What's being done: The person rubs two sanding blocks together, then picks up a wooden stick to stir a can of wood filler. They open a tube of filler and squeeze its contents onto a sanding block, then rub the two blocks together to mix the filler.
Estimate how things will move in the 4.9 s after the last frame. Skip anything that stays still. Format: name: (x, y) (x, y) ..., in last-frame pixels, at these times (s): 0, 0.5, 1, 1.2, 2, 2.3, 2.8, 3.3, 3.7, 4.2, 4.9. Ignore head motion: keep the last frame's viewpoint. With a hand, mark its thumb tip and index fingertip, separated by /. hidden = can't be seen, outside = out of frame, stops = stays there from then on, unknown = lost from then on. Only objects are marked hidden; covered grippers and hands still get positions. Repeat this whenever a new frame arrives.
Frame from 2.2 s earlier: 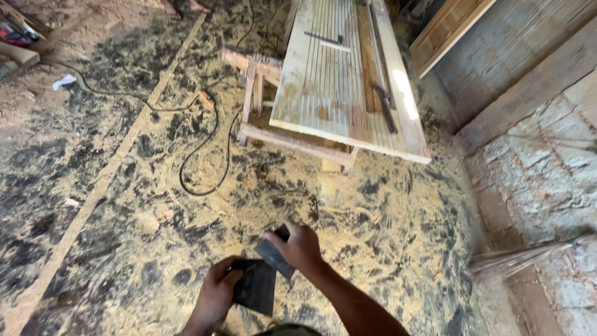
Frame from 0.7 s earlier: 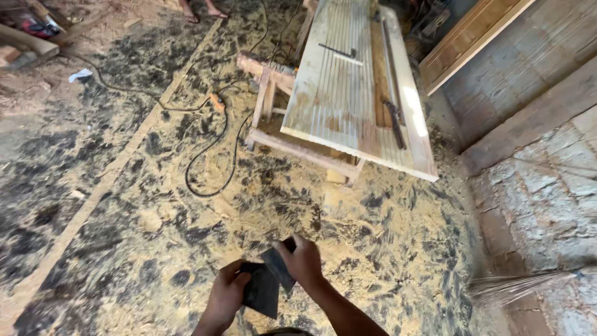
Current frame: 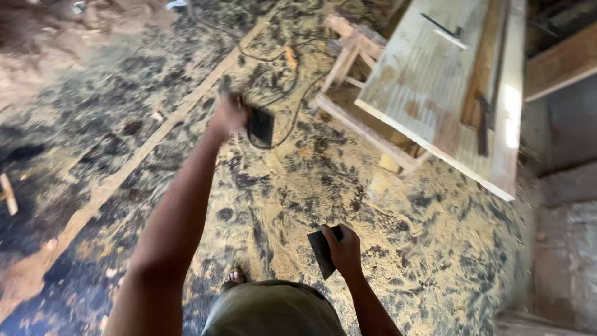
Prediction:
dark metal putty scraper: (259, 125) (268, 240) (260, 245) (267, 248) (261, 246) (247, 210) (278, 232) (264, 231) (244, 203) (248, 232) (219, 239)
dark metal putty scraper: (324, 250) (293, 248) (284, 244) (292, 228) (285, 247) (275, 259) (312, 210) (274, 210) (262, 240) (258, 217) (237, 226)
left hand: (246, 113)/(245, 98) (262, 227)/(273, 219) (254, 230)/(264, 221) (253, 234)/(263, 224) (253, 229)/(265, 221) (228, 207)/(235, 194) (277, 223)/(284, 218) (267, 219)/(277, 218) (247, 205)/(256, 208) (254, 214)/(263, 215) (219, 217)/(236, 217)
right hand: (324, 232)/(332, 242) (292, 229)/(309, 237) (282, 223)/(295, 226) (284, 219)/(298, 224) (282, 225)/(295, 216) (270, 243)/(284, 246) (323, 189)/(313, 197) (282, 186)/(284, 202) (268, 211)/(273, 223) (259, 195)/(266, 207) (240, 198)/(248, 206)

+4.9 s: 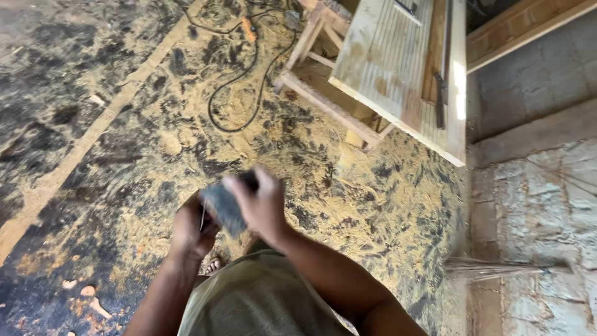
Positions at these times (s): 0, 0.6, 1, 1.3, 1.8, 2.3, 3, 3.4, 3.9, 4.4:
dark metal putty scraper: (202, 215) (176, 240) (144, 250) (63, 230) (74, 205) outside outside outside outside outside
dark metal putty scraper: (227, 204) (198, 191) (181, 189) (177, 212) (105, 135) (33, 81) outside outside outside outside
left hand: (201, 191)/(220, 191) (142, 224)/(149, 219) (100, 245)/(111, 239) (33, 244)/(43, 244) (46, 216)/(35, 204) outside outside outside outside outside
right hand: (229, 174)/(237, 181) (182, 171)/(202, 180) (163, 175)/(185, 177) (157, 195)/(171, 193) (109, 124)/(104, 124) (42, 81)/(40, 78) outside outside outside outside

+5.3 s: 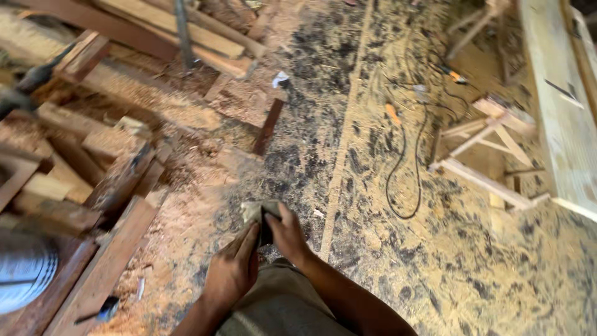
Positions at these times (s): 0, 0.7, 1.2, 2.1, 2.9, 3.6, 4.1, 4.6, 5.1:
dark metal putty scraper: (250, 222) (243, 238) (253, 235) (244, 231) (256, 235) (217, 214) (220, 230) (227, 240) (209, 229)
dark metal putty scraper: (264, 219) (262, 227) (263, 227) (261, 231) (263, 229) (244, 233) (250, 183) (249, 204) (259, 204)
left hand: (253, 246)/(254, 217) (247, 246)/(250, 220) (251, 246)/(255, 221) (247, 243)/(248, 216) (253, 246)/(256, 225) (208, 209)/(219, 215) (211, 222)/(221, 226) (211, 233)/(220, 225) (192, 219)/(189, 213)
right hand: (267, 214)/(263, 207) (269, 217)/(265, 209) (267, 219)/(262, 216) (266, 220)/(261, 215) (264, 224)/(258, 225) (253, 240)/(245, 228) (252, 185)/(249, 184) (250, 188)/(243, 195) (252, 193)/(260, 191)

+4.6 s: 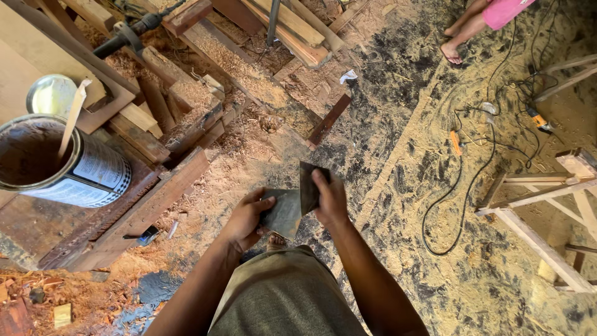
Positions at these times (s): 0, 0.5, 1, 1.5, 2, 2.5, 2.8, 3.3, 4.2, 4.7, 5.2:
dark metal putty scraper: (282, 212) (271, 196) (265, 187) (266, 186) (264, 190) (264, 187) (266, 190) (266, 186) (255, 161) (265, 169) (268, 179)
dark metal putty scraper: (312, 187) (319, 191) (298, 210) (299, 208) (293, 208) (292, 210) (301, 199) (298, 200) (313, 205) (283, 218) (318, 180)
left hand: (271, 200)/(279, 196) (261, 181)/(260, 175) (256, 179)/(255, 175) (256, 177)/(257, 170) (255, 177)/(257, 171) (258, 176)/(261, 171) (258, 177)/(259, 172) (257, 176)/(258, 168) (240, 155)/(235, 146) (248, 162)/(248, 157) (251, 172)/(250, 167)
right hand: (319, 173)/(308, 176) (317, 178)/(324, 179) (302, 191)/(309, 191) (301, 194)/(308, 190) (296, 194)/(306, 179) (294, 197)/(302, 194) (299, 195)/(302, 191) (295, 192)/(302, 190) (309, 199)/(315, 196) (287, 216)/(287, 215) (329, 179)/(329, 178)

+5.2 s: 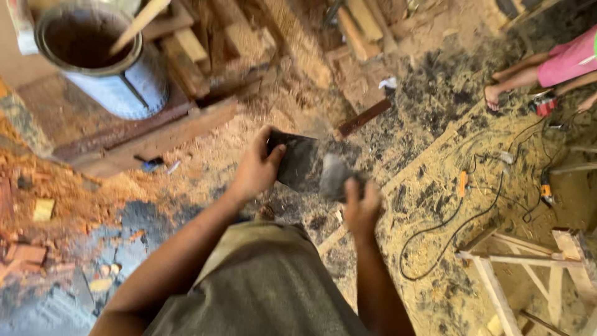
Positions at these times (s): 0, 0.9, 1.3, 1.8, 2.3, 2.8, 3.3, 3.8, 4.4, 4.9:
dark metal putty scraper: (296, 161) (256, 175) (273, 162) (266, 169) (273, 171) (256, 162) (253, 195) (273, 198) (262, 188) (255, 163)
dark metal putty scraper: (338, 178) (297, 178) (314, 194) (253, 193) (274, 193) (251, 186) (326, 156) (309, 179) (289, 189) (287, 193)
left hand: (282, 149)/(282, 143) (250, 171)/(243, 156) (256, 152)/(262, 146) (268, 167)/(267, 176) (276, 180)/(272, 191) (261, 177)/(258, 188) (266, 179)/(258, 188) (267, 185)/(278, 184) (259, 175)/(267, 176) (253, 156)/(261, 154)
right hand: (351, 181)/(349, 180) (308, 181)/(307, 177) (313, 191)/(314, 190) (260, 214)/(261, 204) (279, 202)/(280, 183) (261, 205)/(257, 185) (325, 162)/(326, 151) (318, 179)/(315, 173) (304, 171)/(289, 185) (291, 174)/(297, 181)

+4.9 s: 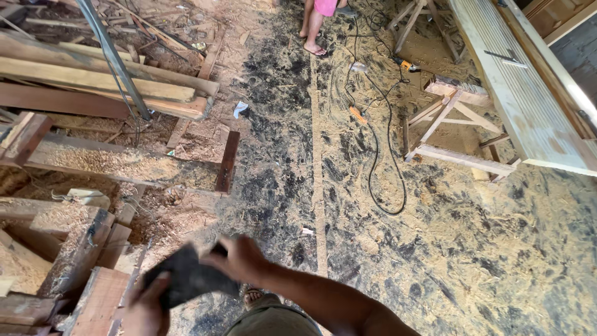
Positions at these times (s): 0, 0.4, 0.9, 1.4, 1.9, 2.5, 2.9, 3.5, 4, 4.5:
dark metal putty scraper: (173, 277) (189, 279) (175, 290) (169, 307) (182, 290) (190, 287) (181, 284) (179, 282) (190, 284) (205, 271)
dark metal putty scraper: (218, 271) (209, 263) (191, 282) (213, 272) (219, 272) (209, 291) (210, 302) (209, 307) (224, 256) (218, 262)
left hand: (165, 276)/(172, 266) (189, 290)/(183, 275) (162, 288)/(165, 285) (168, 297)/(159, 290) (171, 282)/(177, 271) (181, 285)/(182, 279) (173, 281)/(172, 273) (173, 285)/(170, 280) (181, 286)/(177, 274) (206, 286)/(207, 267)
right hand: (204, 257)/(218, 253) (212, 246)/(211, 247) (201, 286)/(198, 280) (221, 260)/(222, 267) (226, 261)/(229, 267) (213, 298)/(210, 290) (202, 292)/(196, 282) (206, 295)/(197, 288) (216, 254)/(215, 258) (218, 253)/(212, 255)

